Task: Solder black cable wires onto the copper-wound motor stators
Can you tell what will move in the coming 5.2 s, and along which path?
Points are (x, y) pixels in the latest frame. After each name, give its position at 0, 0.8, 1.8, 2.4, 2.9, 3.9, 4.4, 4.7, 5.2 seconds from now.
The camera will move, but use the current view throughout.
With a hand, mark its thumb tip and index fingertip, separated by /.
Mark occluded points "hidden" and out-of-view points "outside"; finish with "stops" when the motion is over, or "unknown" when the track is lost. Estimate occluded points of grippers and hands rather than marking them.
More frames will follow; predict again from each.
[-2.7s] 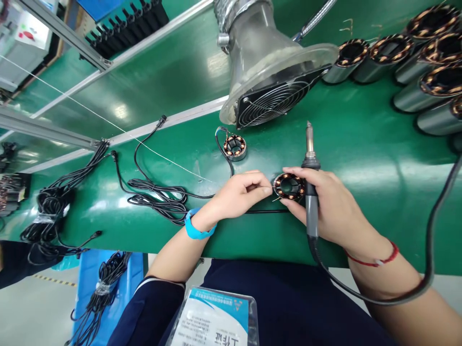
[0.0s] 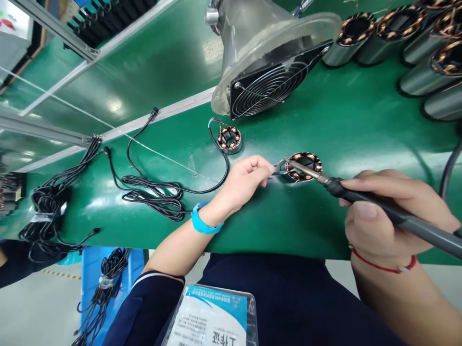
soldering iron: (375, 205) (367, 203) (362, 199) (334, 178) (323, 175) (371, 235) (368, 232) (369, 232) (354, 200)
left hand: (275, 168)/(269, 175) (276, 168)/(270, 175) (275, 166)/(269, 173) (276, 168)/(270, 172) (278, 167)/(273, 173) (274, 178)/(270, 183) stops
right hand: (351, 200)/(353, 175) (345, 198)/(346, 177) (329, 194)/(342, 167) (295, 173)/(307, 134) (286, 169)/(297, 134) (335, 221)/(346, 204) (334, 221)/(350, 207) (333, 220)/(340, 205) (314, 192)/(339, 156)

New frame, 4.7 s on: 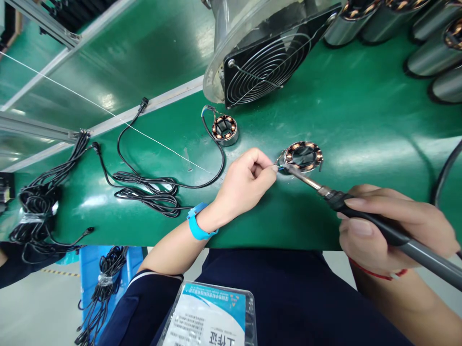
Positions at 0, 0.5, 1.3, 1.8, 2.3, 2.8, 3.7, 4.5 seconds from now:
soldering iron: (375, 224) (361, 190) (324, 175) (336, 176) (318, 164) (380, 217) (373, 228) (357, 195)
left hand: (274, 168)/(268, 173) (275, 168)/(269, 173) (280, 167)/(275, 173) (273, 170)/(274, 177) (266, 163)/(268, 167) (272, 170)/(273, 176) stops
right hand: (336, 212)/(344, 196) (316, 182)/(346, 140) (290, 172)/(300, 136) (299, 173)/(299, 139) (290, 161)/(287, 131) (330, 205)/(341, 188) (341, 219)/(335, 213) (312, 193)/(335, 166)

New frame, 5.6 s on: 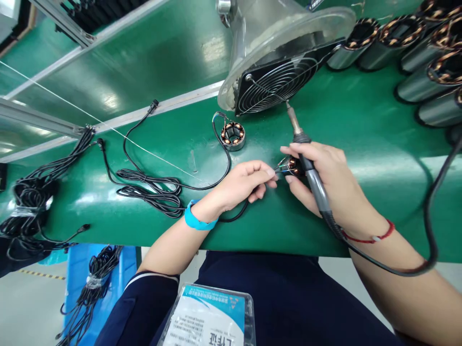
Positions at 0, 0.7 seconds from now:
soldering iron: (309, 168) (318, 178)
copper-wound motor stator: (295, 167) (298, 181)

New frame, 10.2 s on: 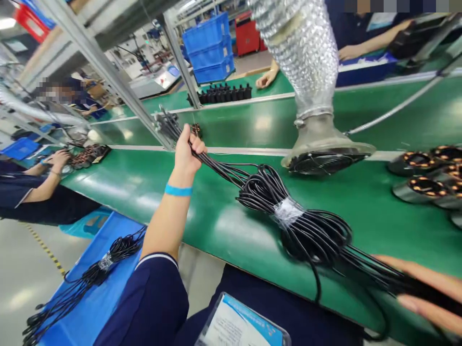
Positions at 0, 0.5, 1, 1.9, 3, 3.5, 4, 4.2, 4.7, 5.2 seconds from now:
bundle of black cables: (290, 213) (269, 206) (262, 202) (270, 242) hidden hidden (217, 193) (218, 189) (227, 184) (227, 184)
clear plastic wrap: (287, 212) (270, 207) (263, 203) hidden hidden hidden hidden outside outside (327, 229)
left hand: (184, 121)/(188, 139) (205, 160)/(205, 164) (207, 163)/(205, 167) (220, 162)/(217, 164) unknown

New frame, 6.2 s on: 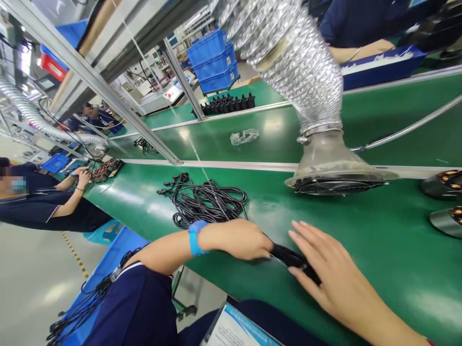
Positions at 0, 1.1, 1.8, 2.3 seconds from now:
bundle of black cables: (213, 210) (210, 238) (205, 240) (205, 240)
pair of black power cables: hidden (223, 214) (219, 188) (229, 193)
left hand: (265, 251)/(257, 252) (200, 219)/(204, 214) (198, 185)/(201, 173) (285, 243)/(278, 246)

